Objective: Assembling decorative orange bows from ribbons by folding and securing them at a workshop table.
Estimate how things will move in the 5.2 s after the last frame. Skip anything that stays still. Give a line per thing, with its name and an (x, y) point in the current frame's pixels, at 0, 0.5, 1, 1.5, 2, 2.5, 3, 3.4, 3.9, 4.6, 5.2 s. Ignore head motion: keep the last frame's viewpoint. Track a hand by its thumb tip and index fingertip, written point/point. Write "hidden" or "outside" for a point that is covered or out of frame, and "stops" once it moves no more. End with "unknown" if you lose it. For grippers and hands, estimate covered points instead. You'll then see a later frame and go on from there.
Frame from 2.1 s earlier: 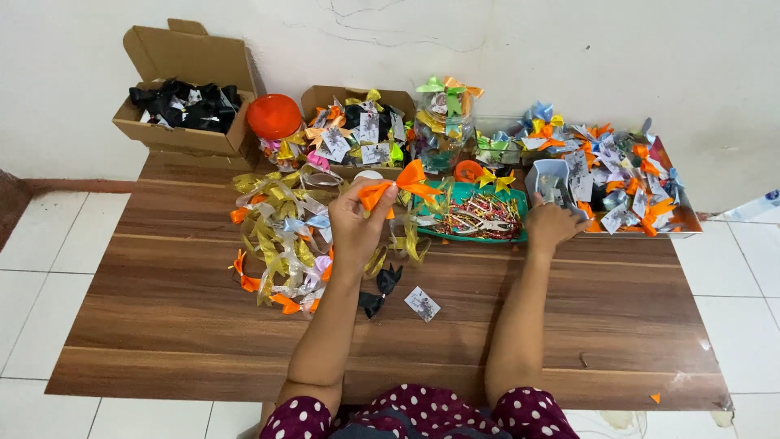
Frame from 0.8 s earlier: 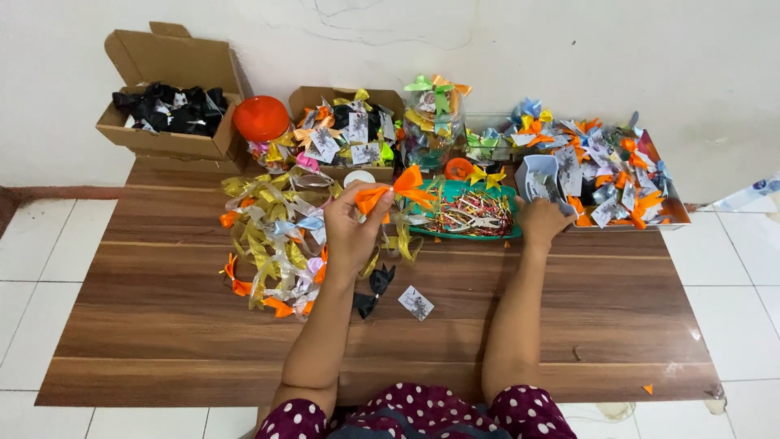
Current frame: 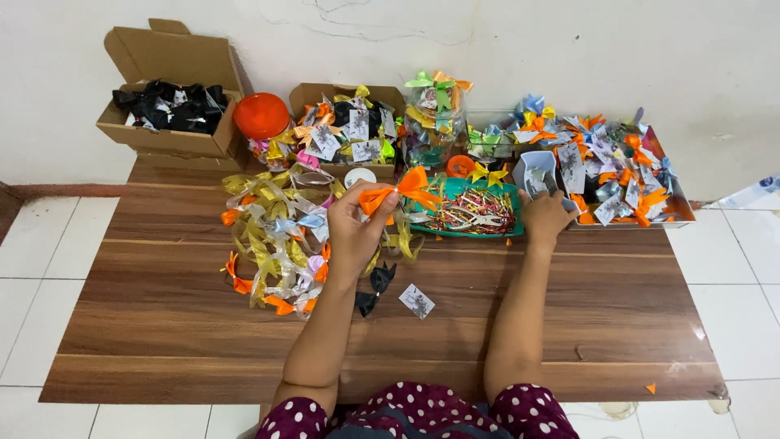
orange ribbon bow: (399, 191) (398, 189) (399, 191) (399, 193) (403, 212) (402, 202) (404, 199) (414, 207) (433, 214) (446, 217) (447, 222)
small printed paper tag: hidden hidden (570, 168) (574, 172) (468, 241) (478, 225) (433, 235) (423, 236) (442, 236) (449, 232) (452, 232)
left hand: (400, 192)/(400, 192) (400, 192)/(399, 188) (399, 195)/(398, 191) (399, 195)/(398, 191) (399, 213)/(402, 215) (399, 203)/(400, 205) (399, 206)/(400, 201) (410, 212)/(406, 212) (423, 226)/(423, 227) (443, 257)/(441, 220) (434, 233)/(442, 221)
right hand: (520, 187)/(541, 199) (540, 184)/(550, 197) (562, 183)/(608, 169) (566, 176)/(590, 169) (492, 228)/(474, 251) (456, 230)/(455, 225) (444, 232)/(454, 207) (431, 231)/(442, 213) (453, 228)/(467, 209) (458, 224)/(474, 220) (475, 216)/(474, 218)

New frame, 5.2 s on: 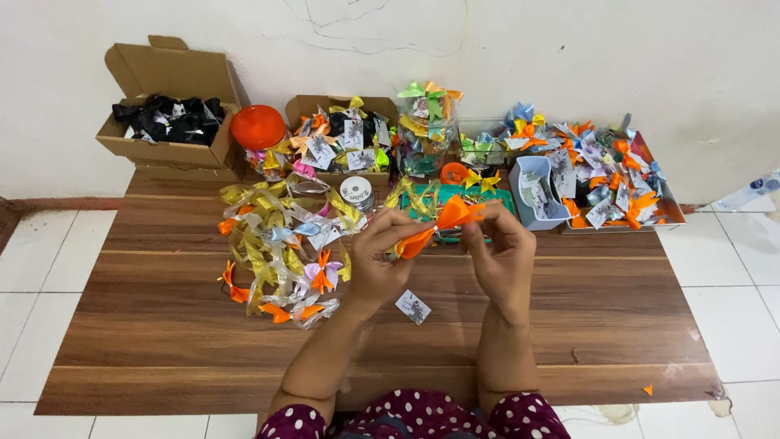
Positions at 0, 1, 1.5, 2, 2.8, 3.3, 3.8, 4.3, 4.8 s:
orange ribbon bow: (438, 226) (433, 219) (431, 226) (424, 209) (438, 226) (428, 219) (428, 218) (432, 225) (443, 228)
small printed paper tag: (444, 235) (440, 236) (444, 245) (432, 224) (439, 237) (439, 237) (438, 231) (439, 238) (442, 241)
left hand: (425, 237)/(433, 225) (428, 230)/(427, 222) (436, 234)/(439, 220) (424, 216)/(425, 204) (432, 231)/(438, 216) (429, 219)/(437, 208) (440, 227)/(437, 213) (437, 231)/(438, 225) (438, 231)/(441, 228)
right hand: (465, 219)/(465, 221) (460, 223)/(468, 212) (453, 228)/(451, 223) (438, 229)/(439, 225) (448, 221)/(445, 212) (453, 209)/(450, 213) (451, 207)/(450, 208) (442, 222)/(439, 213) (449, 223)/(442, 219)

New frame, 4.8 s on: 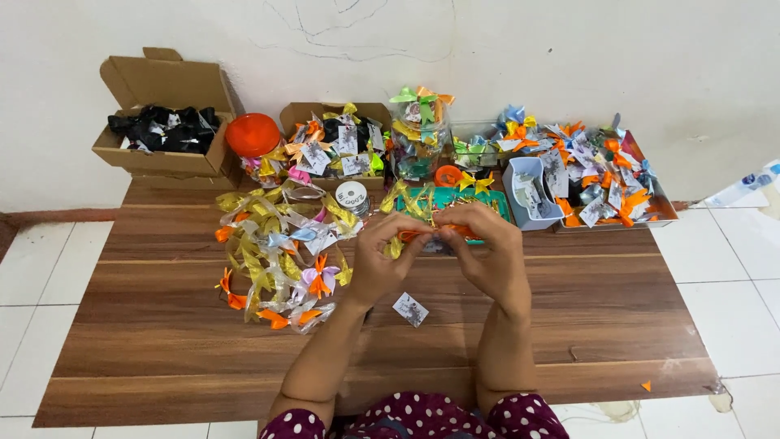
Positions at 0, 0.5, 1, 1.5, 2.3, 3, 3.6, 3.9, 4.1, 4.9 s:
orange ribbon bow: (435, 230) (433, 232) (429, 230) (427, 225) (425, 231) (417, 222) (405, 210) (400, 207) stops
small printed paper tag: (434, 244) (430, 240) (425, 242) (426, 238) (434, 239) (422, 233) (410, 227) (411, 220) stops
left hand: (430, 234)/(433, 231) (427, 230)/(433, 230) (428, 233)/(428, 226) (428, 230)/(426, 222) (426, 234)/(423, 234) (418, 230)/(410, 208) (404, 219)/(400, 214) (402, 210)/(398, 209) stops
right hand: (441, 225)/(433, 222) (435, 237)/(430, 228) (431, 233)/(448, 197) (436, 231)/(444, 192) (435, 226)/(426, 227) (437, 229)/(438, 189) (425, 236)/(436, 173) (410, 251)/(432, 166) (410, 246)/(431, 166) (424, 255)/(453, 163)

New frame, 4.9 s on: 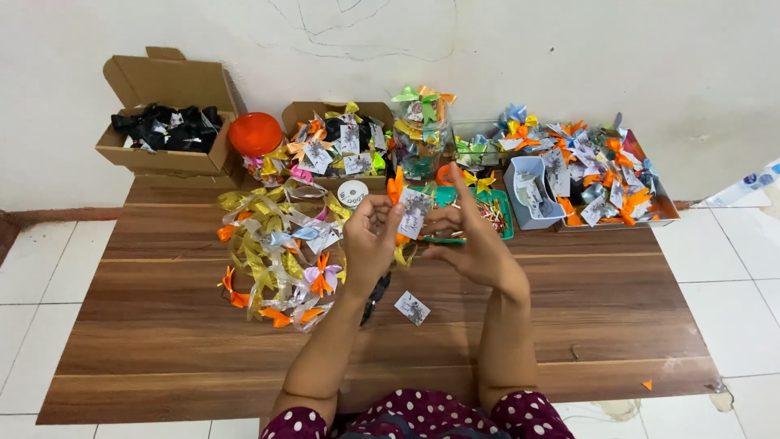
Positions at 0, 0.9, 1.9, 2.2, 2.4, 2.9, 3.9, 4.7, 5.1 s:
orange ribbon bow: (397, 205) (404, 206) (417, 223) (419, 217) (421, 202) (421, 189) (328, 137) stops
small printed paper tag: (413, 213) (418, 220) (423, 242) (420, 237) (422, 222) (418, 204) (335, 147) stops
black ribbon bow: (375, 298) (375, 298) (375, 298) (375, 298) (375, 298) (375, 298) (375, 298) (375, 298) (359, 304)
left hand: (399, 203)/(397, 207) (409, 209)/(407, 214) (420, 226)/(415, 231) (418, 223)/(414, 226) (411, 213)/(408, 196) (357, 187)/(366, 180) (293, 191)/(293, 182) (349, 196)/(354, 191) (352, 199)/(358, 195)
right hand: (425, 253)/(454, 161) (420, 249)/(429, 169) (443, 225)/(441, 186) (437, 234)/(443, 174) (440, 220)/(452, 166) (436, 207)/(451, 162) (366, 159)/(372, 124) (392, 233)/(380, 230) (362, 319)/(359, 292)

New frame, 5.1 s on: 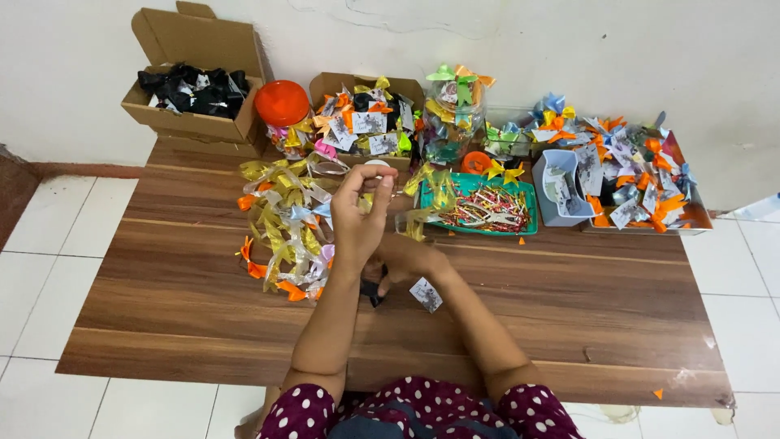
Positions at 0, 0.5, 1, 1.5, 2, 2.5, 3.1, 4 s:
black ribbon bow: (377, 285) (399, 245) (401, 230) (435, 213) (438, 223) (442, 222) (442, 232) (456, 224)
left hand: (388, 179)/(394, 175) (394, 179)/(401, 176) (398, 179)/(401, 171) (425, 207)/(426, 200) (438, 221)/(441, 217) (437, 218)/(435, 214) (454, 228)/(441, 193) (448, 231)/(446, 219)
right hand: (379, 301)/(377, 273) (393, 237)/(396, 228) (401, 232)/(397, 228) (444, 213)/(435, 194) (443, 227)/(443, 219) (444, 219)/(449, 216) (455, 214)/(447, 213) (456, 223)/(455, 219)

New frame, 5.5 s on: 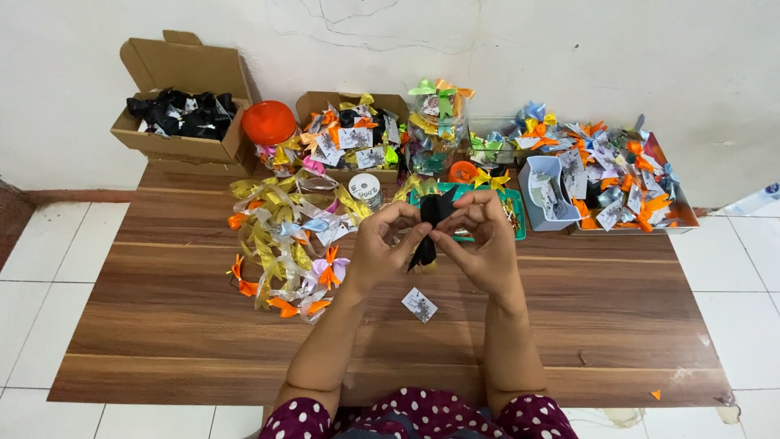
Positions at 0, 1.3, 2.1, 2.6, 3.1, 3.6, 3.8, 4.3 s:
black ribbon bow: (430, 227) (436, 223) (436, 216) (437, 211) (427, 227) (426, 216) stops
left hand: (427, 225)/(423, 223) (431, 220)/(424, 201) (432, 222)/(430, 217) (429, 218)/(435, 217) (421, 224)/(425, 226) (420, 219)/(421, 213) stops
right hand: (432, 232)/(458, 205) (434, 225)/(471, 166) (439, 219)/(491, 167) (443, 222)/(498, 171) (439, 232)/(480, 165) (444, 227)/(475, 165) (423, 245)/(455, 172) (453, 222)/(482, 164)

